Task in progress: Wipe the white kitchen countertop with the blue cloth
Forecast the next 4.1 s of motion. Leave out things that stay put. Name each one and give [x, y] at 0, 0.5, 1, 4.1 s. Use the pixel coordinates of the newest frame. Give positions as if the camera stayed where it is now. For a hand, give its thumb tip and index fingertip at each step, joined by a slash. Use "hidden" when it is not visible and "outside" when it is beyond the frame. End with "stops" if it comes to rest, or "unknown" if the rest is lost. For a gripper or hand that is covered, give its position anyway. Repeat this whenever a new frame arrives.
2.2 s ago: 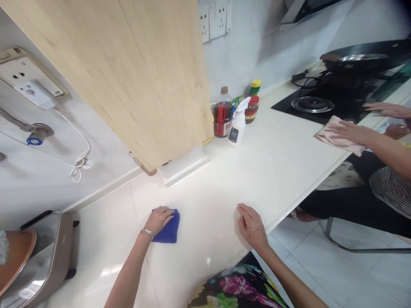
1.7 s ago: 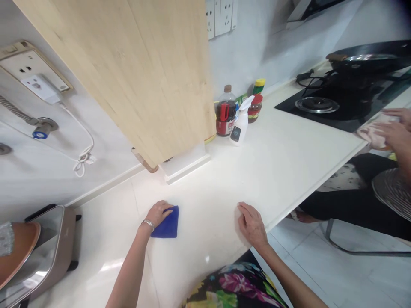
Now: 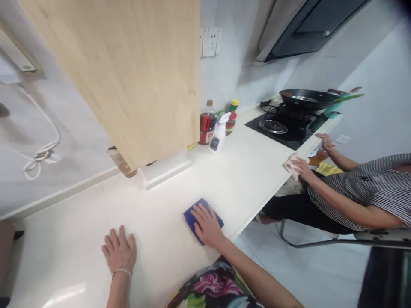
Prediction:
blue cloth: [203, 221] [257, 192] [228, 172] [205, 176]
right hand: [197, 225]/[192, 213] [250, 190]/[248, 180] [221, 170]/[223, 164] [199, 177]/[199, 169]

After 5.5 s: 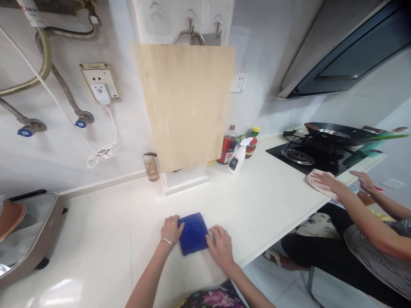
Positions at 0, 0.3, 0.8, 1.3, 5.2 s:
blue cloth: [193, 234] [193, 233] [164, 234] [152, 230] [148, 199]
left hand: [182, 223]/[180, 219] [184, 230]/[178, 219] [155, 227]/[155, 220] [145, 227]/[143, 225] [153, 202]/[151, 192]

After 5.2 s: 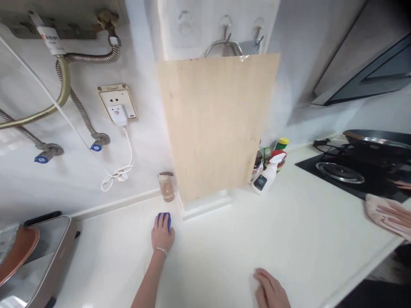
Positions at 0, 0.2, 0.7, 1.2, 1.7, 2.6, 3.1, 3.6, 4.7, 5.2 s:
blue cloth: [164, 223] [184, 248] [178, 258] [203, 287] [214, 287] [278, 264] [262, 232] [224, 226] [271, 283] [261, 249]
left hand: [169, 228]/[167, 215] [185, 259]/[189, 239] [168, 250]/[172, 246] [206, 271]/[210, 266] [178, 258]/[179, 245] [163, 277]/[158, 261] stops

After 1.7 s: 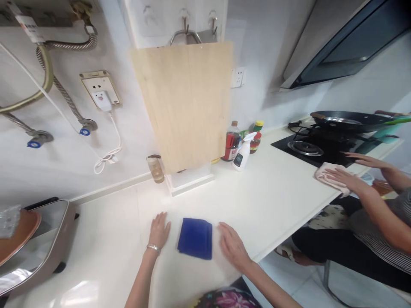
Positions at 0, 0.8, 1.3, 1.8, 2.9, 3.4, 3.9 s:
blue cloth: [195, 238] [247, 219] [237, 199] [206, 198] [239, 231] [235, 211] [199, 201]
left hand: [167, 223]/[167, 214] [155, 239]/[151, 229] [156, 240]/[151, 225] [156, 240]/[151, 226] [158, 237]/[151, 227] [157, 239]/[152, 228] [157, 241]/[152, 229]
right hand: [223, 238]/[216, 226] [239, 212]/[237, 202] [230, 193]/[234, 186] [199, 193]/[203, 185] [240, 233]/[236, 216] [232, 211]/[232, 200] [192, 203]/[196, 191]

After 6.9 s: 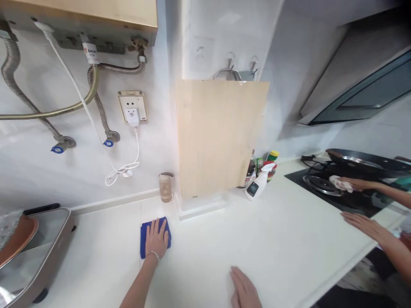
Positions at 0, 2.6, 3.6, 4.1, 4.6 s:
blue cloth: [155, 237] [151, 217] [189, 275] [191, 279] [249, 271]
left hand: [165, 232]/[165, 221] [164, 220]/[160, 210] [182, 280]/[181, 263] [170, 283]/[170, 268] unknown
right hand: [237, 293]/[231, 273] [237, 294]/[231, 273] [238, 292]/[228, 270] [188, 290]/[184, 264] [251, 276]/[247, 256]

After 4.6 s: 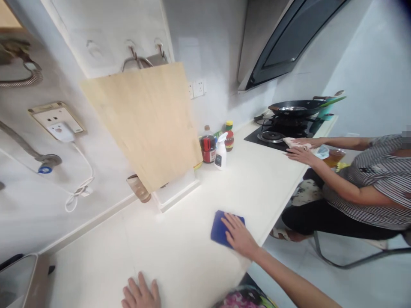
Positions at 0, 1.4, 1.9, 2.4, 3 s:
blue cloth: [227, 229] [239, 233] [226, 203] [187, 217] [175, 265]
right hand: [228, 233]/[222, 219] [239, 236]/[234, 220] [222, 205]/[224, 195] [181, 221]/[184, 208] [211, 262]/[202, 249]

